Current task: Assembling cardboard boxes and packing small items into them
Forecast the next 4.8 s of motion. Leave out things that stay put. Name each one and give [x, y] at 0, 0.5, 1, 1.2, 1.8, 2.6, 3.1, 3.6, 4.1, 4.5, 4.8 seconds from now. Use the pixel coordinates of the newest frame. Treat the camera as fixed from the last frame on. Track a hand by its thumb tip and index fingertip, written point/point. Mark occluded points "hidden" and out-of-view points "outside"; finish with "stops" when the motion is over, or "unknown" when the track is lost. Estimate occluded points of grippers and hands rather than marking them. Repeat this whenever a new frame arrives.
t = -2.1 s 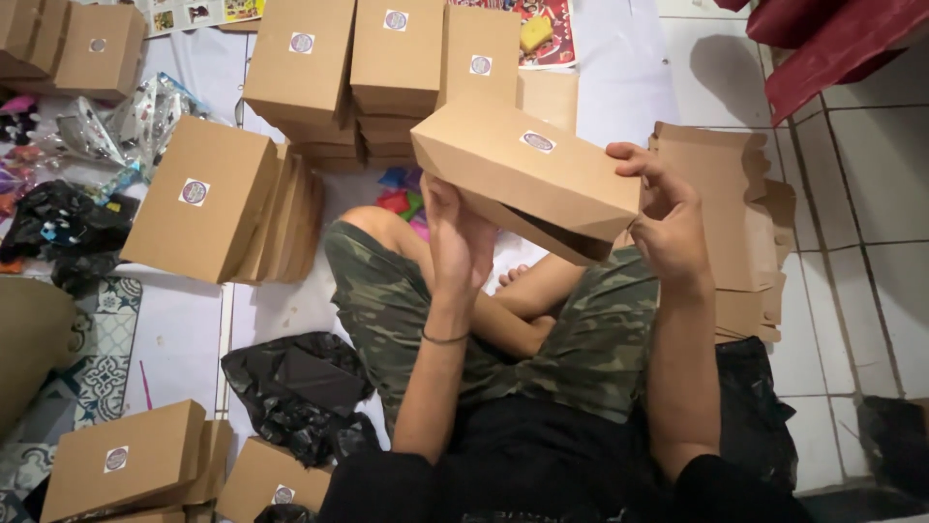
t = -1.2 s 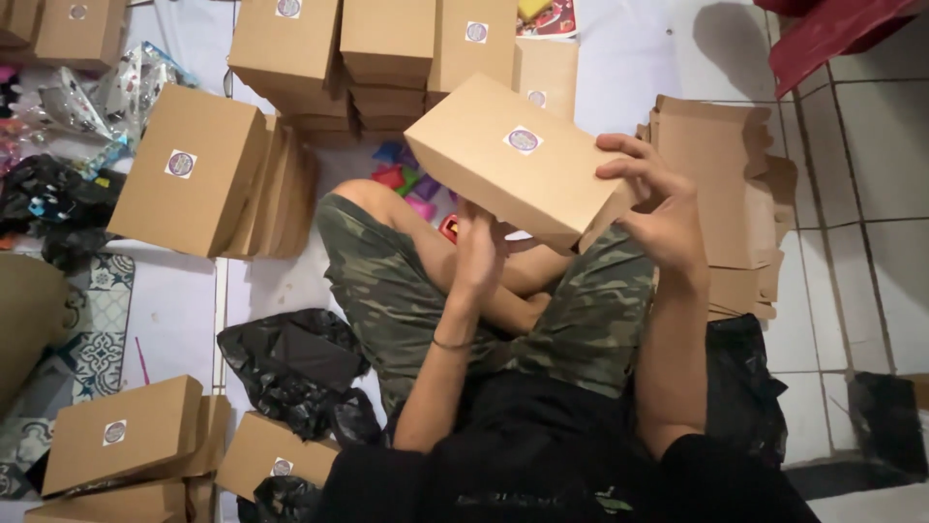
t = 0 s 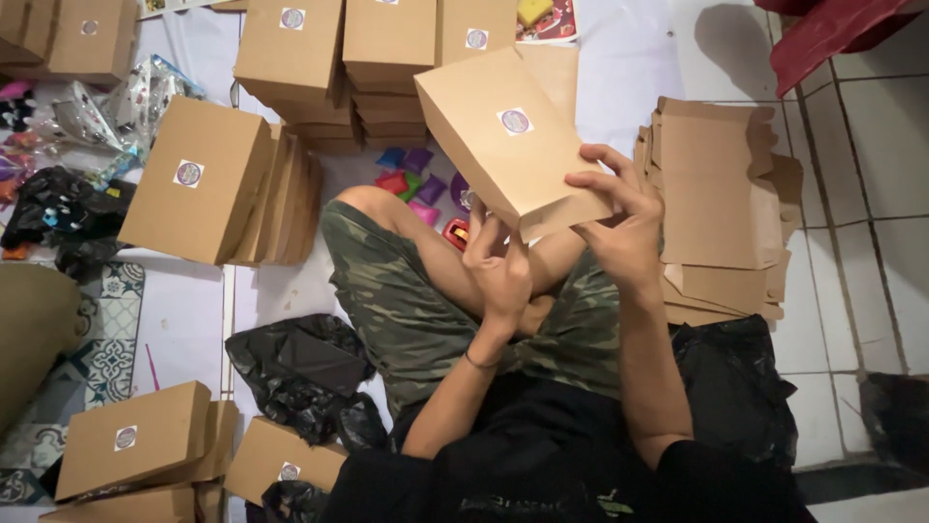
brown cardboard box with round sticker: [511, 142] [510, 148] [506, 198] [494, 202] [452, 199] [399, 242] [404, 239] [400, 242] [399, 236] [396, 231] [394, 230]
left hand: [524, 222]/[529, 214] [488, 203]/[462, 197] [536, 256]/[424, 209] [508, 258]/[395, 236] [449, 232]/[422, 200] [382, 273]/[377, 240] stops
right hand: [552, 215]/[567, 177] [572, 241]/[578, 189] [594, 205]/[587, 182] [563, 221]/[582, 162] [530, 170]/[510, 163] [431, 262]/[455, 185] [427, 256]/[424, 232] [478, 244]/[487, 245] [477, 240]/[490, 243] [493, 252]/[501, 254] [490, 248]/[497, 249]

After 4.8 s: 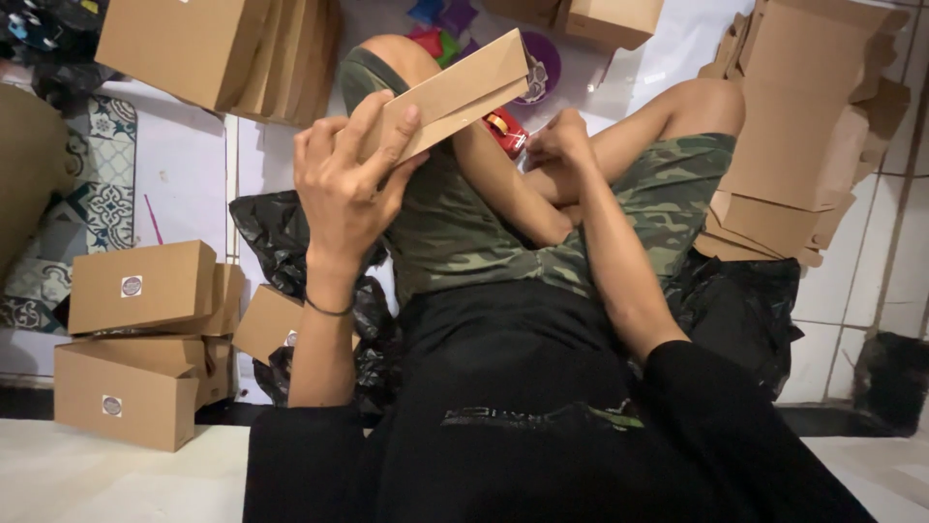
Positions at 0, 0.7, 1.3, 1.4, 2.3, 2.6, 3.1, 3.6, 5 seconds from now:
brown cardboard box with round sticker: [441, 99] [450, 94] [455, 106] [460, 109] [456, 107] [456, 108] [453, 108] [444, 110] [512, 116]
left hand: [421, 146]/[422, 109] [425, 143]/[419, 108] [437, 142]/[428, 121] [438, 147]/[432, 125] [443, 151]/[439, 126] [446, 154]/[444, 129] [434, 154]/[433, 127] [426, 159]/[424, 134] [456, 139]/[513, 129]
right hand: [529, 144]/[537, 146] [532, 135]/[539, 137] [488, 156]/[490, 147] [462, 152]/[466, 139] [447, 140]/[459, 125] [453, 134]/[471, 131] [437, 139]/[447, 151] [492, 89]/[526, 32] [555, 123]/[638, 35]

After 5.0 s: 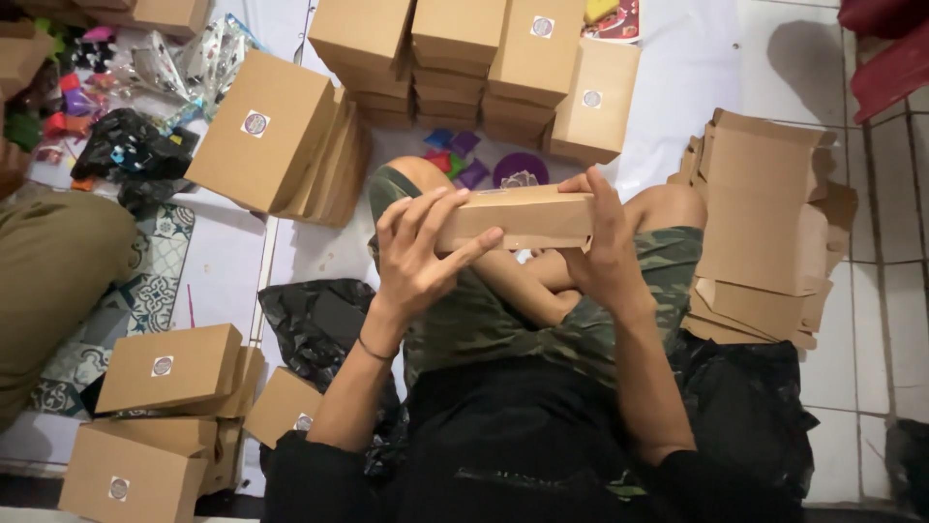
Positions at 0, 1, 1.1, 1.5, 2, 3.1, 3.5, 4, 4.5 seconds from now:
brown cardboard box with round sticker: [511, 221] [615, 252] [606, 247] [677, 98] [610, 90] [634, 108] stops
die-cut cardboard box blank: [761, 206] [761, 206] [761, 206] [761, 206] [761, 206] [755, 229] [767, 217] [800, 213] [806, 225]
left hand: [466, 238]/[509, 230] [571, 249]/[571, 253] [573, 249]/[567, 249] [487, 207]/[488, 190] [495, 211]/[491, 195] [719, 305]/[722, 301] [729, 298]/[740, 292] [778, 269]/[791, 266] [801, 282]/[790, 277]
right hand: [544, 226]/[596, 166] [637, 284]/[713, 224] [643, 282]/[668, 237] [667, 147]/[688, 114] [599, 147]/[592, 127] [769, 310]/[769, 319] [777, 302]/[773, 313] [841, 270]/[854, 282] [832, 270]/[859, 302]

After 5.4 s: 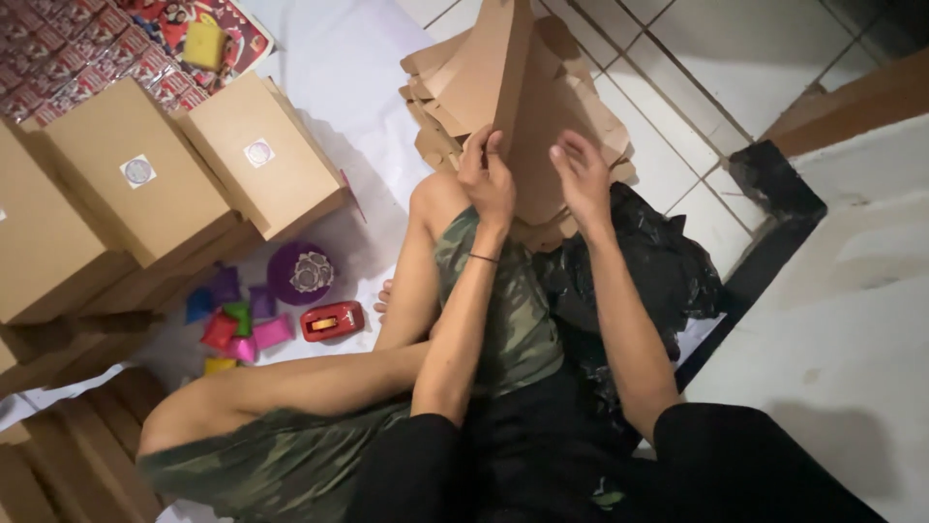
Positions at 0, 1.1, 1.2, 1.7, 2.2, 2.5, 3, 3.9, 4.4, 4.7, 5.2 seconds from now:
die-cut cardboard box blank: [493, 73] [444, 93] [457, 96] [492, 84] [592, 72] [705, 116] [744, 117] [533, 112] [440, 190] [310, 363] outside
die-cut cardboard box blank: hidden hidden hidden [409, 102] [417, 88] [491, 102] [511, 149] hidden hidden [496, 151] [496, 151]
left hand: [497, 135]/[496, 128] [530, 258]/[496, 212] [525, 262]/[501, 212] [414, 129]/[387, 92] [399, 108]/[395, 83] [421, 95]/[421, 68] [459, 110]/[468, 90] [327, 164]/[341, 130] [235, 304]/[260, 315] [196, 478]/[224, 484] outside
right hand: [555, 146]/[569, 133] [505, 168]/[527, 141] [521, 162]/[540, 135] [555, 166]/[564, 128] [674, 165]/[671, 149] [832, 221]/[820, 192] [905, 206]/[878, 174] [688, 173]/[669, 162] [608, 206]/[593, 187] [478, 254]/[460, 252] [332, 403]/[333, 394]

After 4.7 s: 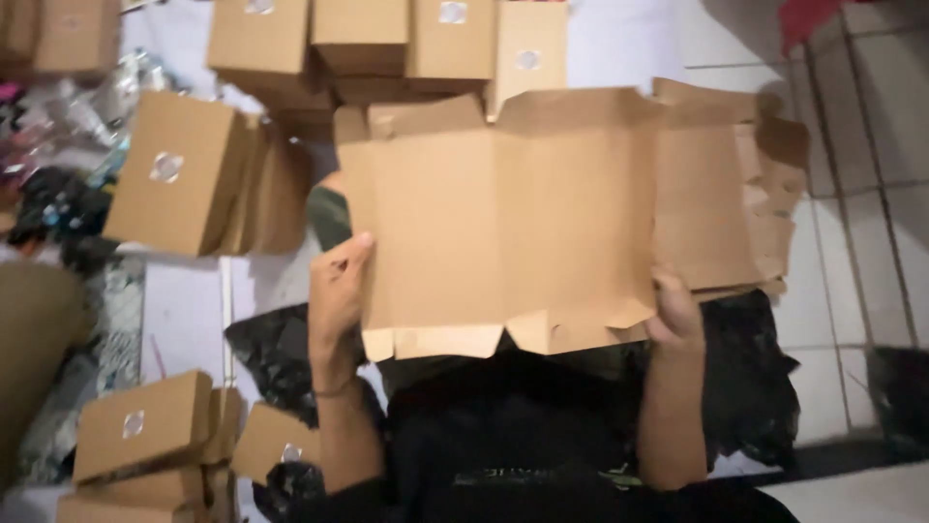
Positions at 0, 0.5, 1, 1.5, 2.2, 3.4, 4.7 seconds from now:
die-cut cardboard box blank: [502, 225] [359, 273] [355, 304] [372, 336] [388, 291] [378, 302] [374, 248]
left hand: [366, 239]/[375, 259] [229, 321]/[276, 310] [400, 267]/[417, 231] [401, 292]/[388, 280] [432, 262]/[447, 219] [414, 228]/[420, 225] [458, 320]/[434, 281]
right hand: [648, 258]/[632, 247] [472, 271]/[474, 266] [464, 290]/[461, 268] [459, 301]/[457, 296] [478, 264]/[495, 204] [478, 278]/[480, 236] [477, 212]/[464, 229]

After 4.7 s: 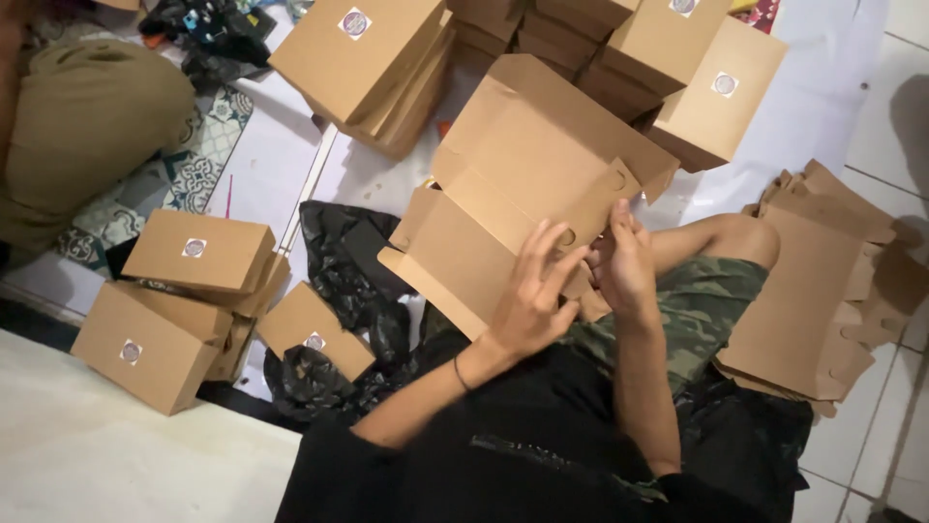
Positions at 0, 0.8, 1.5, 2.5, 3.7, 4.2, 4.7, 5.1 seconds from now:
die-cut cardboard box blank: [520, 196] [494, 199] [492, 183] [504, 188] [525, 198] [661, 234] [659, 266] [645, 272]
left hand: [577, 295]/[588, 248] [557, 254]/[536, 220] [558, 262]/[553, 243] [429, 268]/[438, 222] [450, 222]/[449, 204] [590, 194]/[591, 140] [611, 214]/[617, 212] [587, 196]/[590, 206]
right hand: [625, 205]/[600, 216] [558, 234]/[565, 224] [553, 263]/[557, 230] [576, 247]/[576, 238] [635, 179]/[609, 169] [753, 234]/[719, 226] [745, 281]/[723, 276] [735, 272]/[716, 284]

